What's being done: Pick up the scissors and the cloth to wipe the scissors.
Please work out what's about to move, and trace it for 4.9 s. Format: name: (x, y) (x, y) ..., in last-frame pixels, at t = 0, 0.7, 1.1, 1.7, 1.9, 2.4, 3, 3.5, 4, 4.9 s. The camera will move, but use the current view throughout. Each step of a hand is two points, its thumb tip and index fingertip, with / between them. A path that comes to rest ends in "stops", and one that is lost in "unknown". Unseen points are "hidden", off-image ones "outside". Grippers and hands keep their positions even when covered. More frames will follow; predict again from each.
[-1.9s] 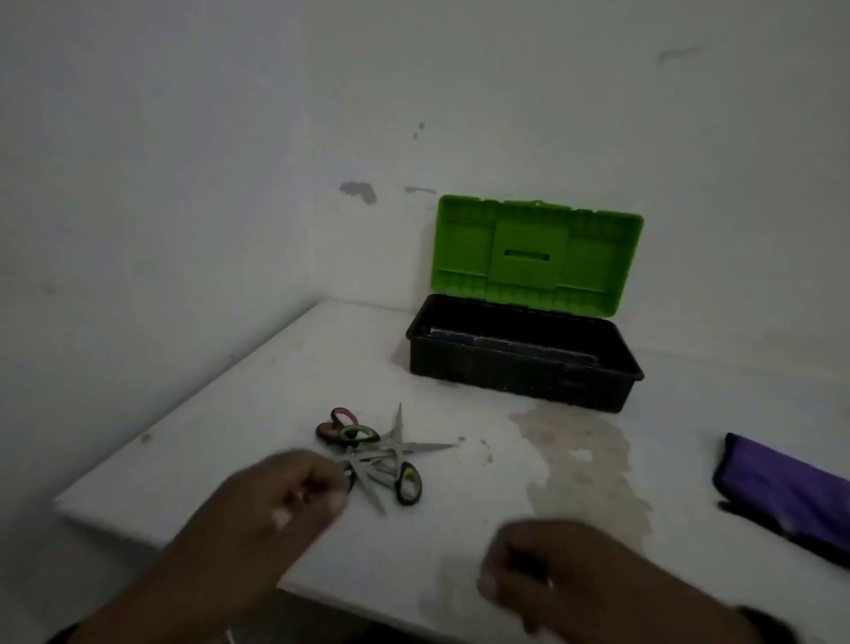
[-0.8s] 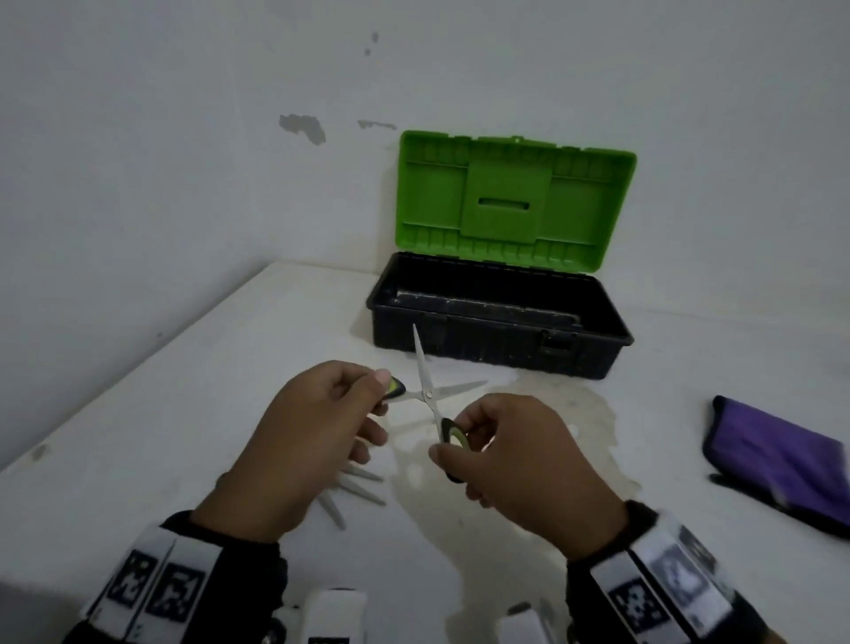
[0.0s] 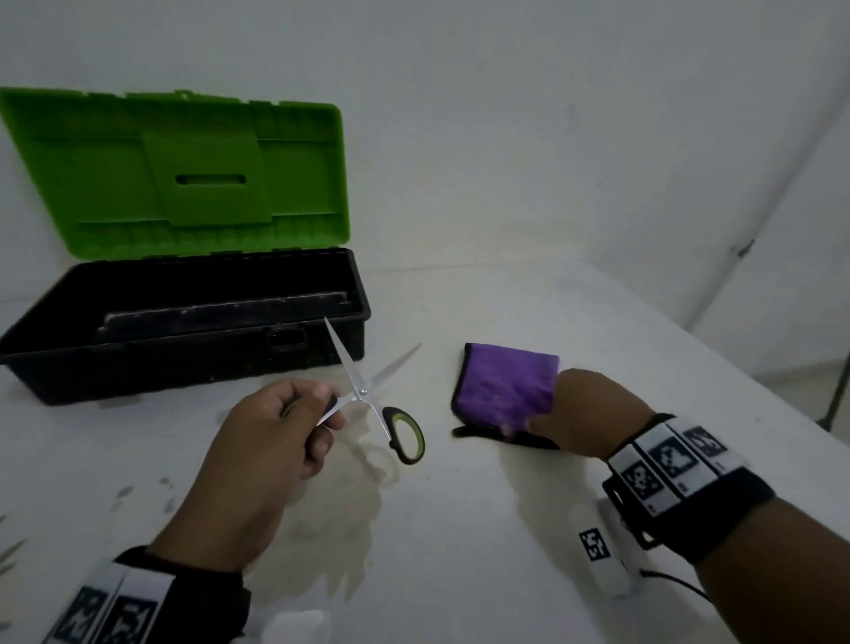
green and black handled scissors: (361, 393) (293, 374) (192, 392) (106, 378) (97, 389) (87, 394) (100, 400) (105, 400) (105, 392) (118, 375)
purple cloth with black trim: (507, 390) (436, 389) (395, 438) (315, 449) (309, 456) (233, 374) (259, 373) (198, 356) (288, 431) (310, 433)
left hand: (320, 387)/(342, 398) (244, 376)/(278, 379) (146, 395)/(183, 395) (82, 405)/(122, 406) (73, 413)/(111, 423) (118, 398)/(109, 409) (149, 394)/(113, 419) (152, 396)/(112, 421) (153, 388)/(104, 414) (165, 374)/(119, 399)
right hand: (525, 418)/(556, 419) (441, 367)/(428, 356) (391, 337)/(392, 357) (227, 308)/(247, 330) (205, 308)/(224, 326) (170, 392)/(161, 355) (179, 374)/(176, 376) (182, 369)/(180, 373) (212, 329)/(213, 335) (241, 298)/(242, 304)

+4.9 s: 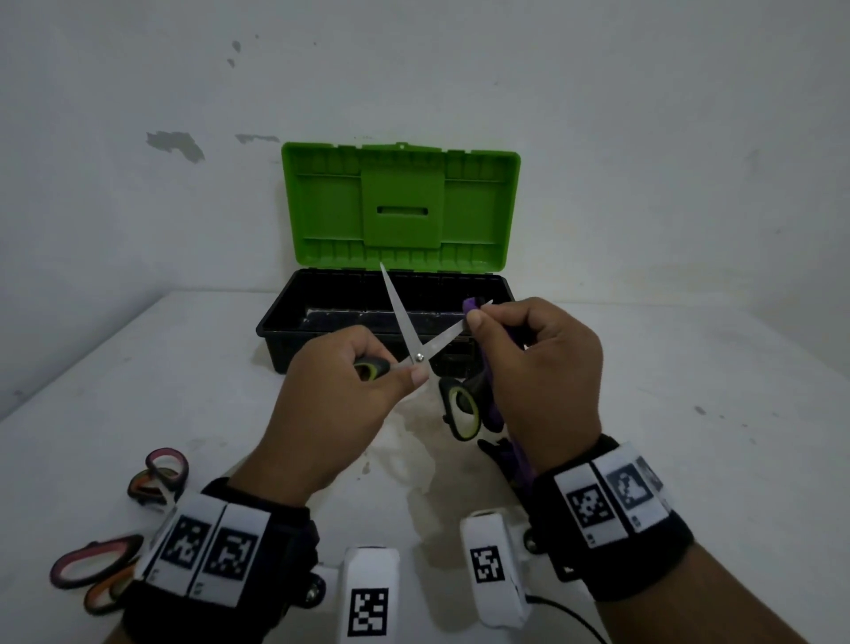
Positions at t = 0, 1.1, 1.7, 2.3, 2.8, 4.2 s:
purple cloth with black trim: (502, 432) (506, 420) (496, 429) (499, 421) (518, 417) (502, 436)
left hand: (426, 362)/(396, 375) (420, 365)/(390, 380) (416, 367)/(385, 381) (409, 374)/(375, 389) (415, 376)/(378, 390) (422, 370)/(390, 380)
right hand: (478, 312)/(478, 317) (490, 295)/(491, 305) (461, 330)/(467, 332) (468, 325)/(471, 327) (499, 302)/(500, 309) (474, 327)/(474, 337)

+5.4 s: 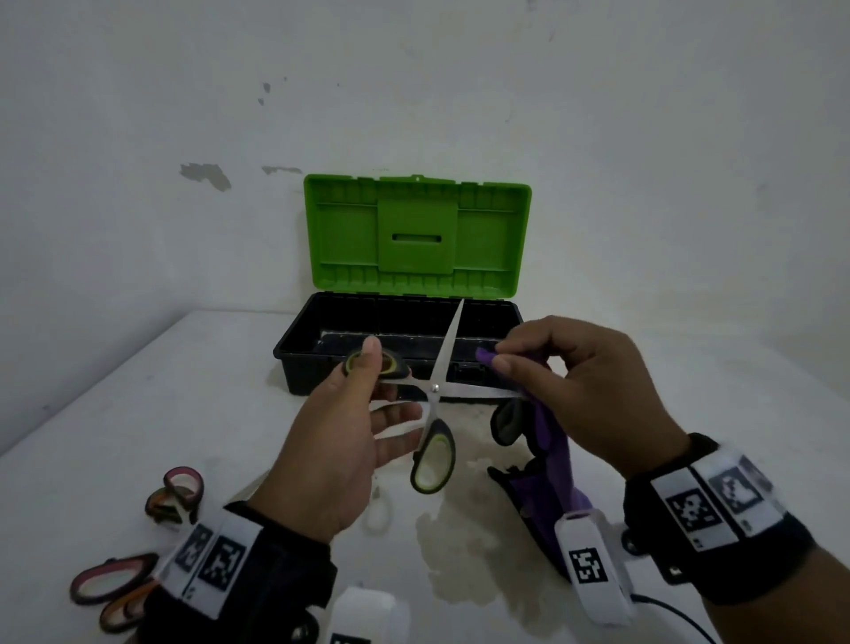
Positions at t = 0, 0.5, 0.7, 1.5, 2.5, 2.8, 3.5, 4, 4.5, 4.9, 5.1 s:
green and black handled scissors: (436, 389) (420, 393) (424, 400) (427, 400) (411, 408) (407, 411) (407, 393) (417, 395) (424, 400) (417, 402) (404, 390)
purple cloth with black trim: (539, 458) (532, 462) (540, 460) (506, 475) (481, 456) (481, 449) (523, 452) (462, 451) (495, 447) (516, 443) (529, 439)
left hand: (375, 335)/(407, 361) (365, 338)/(394, 352) (376, 337)/(398, 355) (381, 340)/(399, 367) (370, 343)/(388, 372) (368, 345)/(383, 375) (367, 330)/(383, 358) (399, 341)/(403, 366) (416, 349)/(413, 371) (398, 345)/(400, 370) (353, 324)/(374, 354)
right hand: (497, 366)/(501, 357) (489, 373)/(493, 362) (489, 370)/(498, 345) (455, 373)/(455, 378) (445, 377)/(454, 381) (446, 373)/(455, 374) (486, 339)/(493, 345) (432, 369)/(433, 371) (465, 345)/(468, 351) (487, 328)/(492, 335) (498, 337)/(505, 337)

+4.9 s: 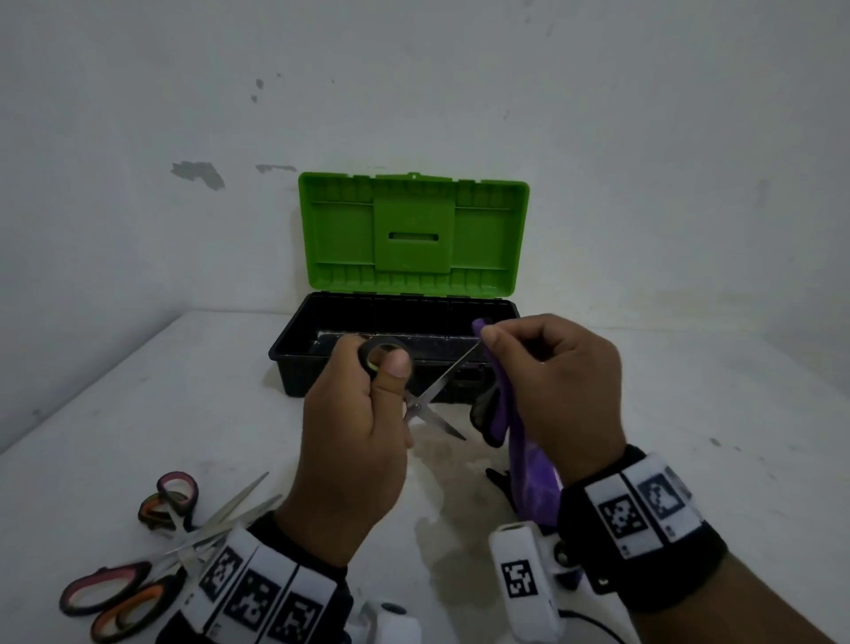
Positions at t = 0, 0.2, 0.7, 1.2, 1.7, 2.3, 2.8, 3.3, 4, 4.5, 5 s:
green and black handled scissors: (416, 405) (403, 392) (410, 400) (409, 403) (404, 409) (393, 404) (429, 378) (414, 401) (402, 370) (422, 377) (429, 382)
purple cloth with black trim: (517, 445) (530, 441) (505, 477) (514, 447) (517, 447) (523, 447) (504, 479) (516, 491) (531, 482) (469, 393) (456, 368)
left hand: (396, 347)/(398, 372) (350, 325)/(371, 355) (368, 337)/(389, 363) (373, 336)/(389, 361) (371, 340)/(384, 367) (353, 345)/(374, 366) (429, 377)/(422, 381) (444, 417)/(410, 363) (440, 397)/(387, 399) (461, 410)/(400, 408) (466, 425)/(402, 417)
right hand: (486, 328)/(492, 335) (498, 338)/(505, 337) (434, 392)/(448, 391) (468, 361)/(479, 365) (483, 348)/(492, 353) (523, 340)/(524, 353) (460, 362)/(460, 411) (466, 384)/(464, 422) (512, 382)/(489, 383) (439, 398)/(446, 379) (454, 367)/(458, 378)

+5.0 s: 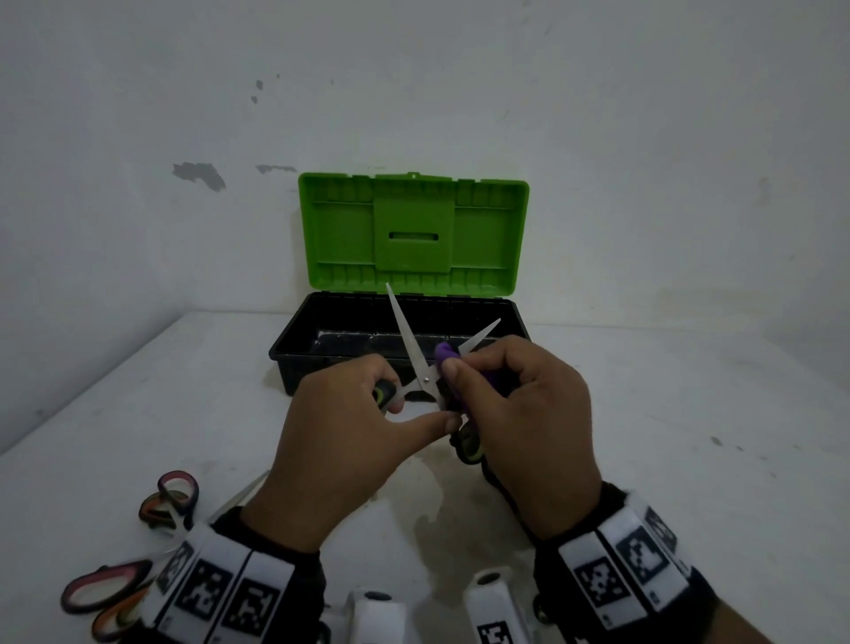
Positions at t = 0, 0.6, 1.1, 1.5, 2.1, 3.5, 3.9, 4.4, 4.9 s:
green and black handled scissors: (426, 378) (432, 383) (428, 385) (419, 387) (413, 390) (420, 378) stops
purple cloth with black trim: (454, 365) (492, 461) (487, 456) (486, 443) (493, 434) (476, 437) (481, 438) (492, 434) (518, 437)
left hand: (464, 421)/(400, 413) (472, 423)/(404, 415) (464, 428)/(400, 418) (455, 430)/(389, 422) (451, 432)/(383, 425) (446, 419)/(391, 411) (437, 421)/(384, 413) (437, 415)/(384, 411) (448, 423)/(389, 416)
right hand: (452, 364)/(456, 375) (464, 365)/(467, 377) (456, 372)/(461, 377) (464, 359)/(470, 366) (475, 343)/(481, 355) (456, 352)/(455, 364) (462, 352)/(463, 363) (474, 343)/(477, 358) (500, 329)/(502, 345)

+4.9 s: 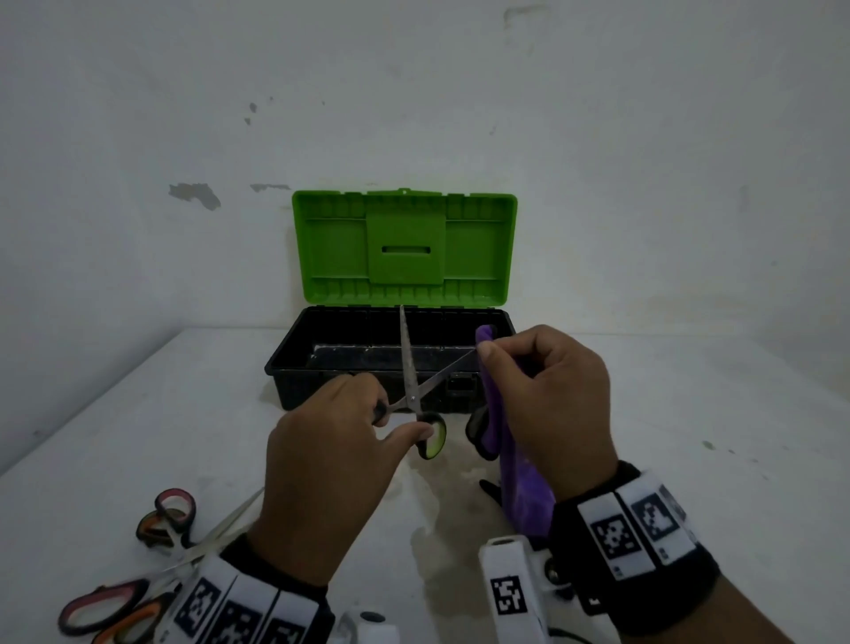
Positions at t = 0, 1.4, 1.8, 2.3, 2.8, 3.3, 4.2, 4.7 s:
green and black handled scissors: (413, 397) (418, 404) (404, 413) (403, 411) (398, 414) (408, 407) (423, 381) (400, 365)
purple cloth with black trim: (509, 449) (507, 468) (500, 465) (505, 454) (525, 439) (493, 480) (498, 502) (444, 509)
left hand: (439, 437)/(381, 432) (453, 436)/(389, 441) (431, 450)/(385, 450) (428, 449)/(381, 449) (427, 441)/(369, 449) (447, 446)/(380, 445) (391, 382)/(386, 368) (365, 354)/(397, 365)
right hand: (489, 342)/(490, 359) (459, 375)/(472, 385) (456, 377)/(466, 387) (474, 356)/(481, 366) (501, 332)/(509, 344) (442, 375)/(455, 391) (446, 425)/(454, 435) (414, 428)/(414, 432)

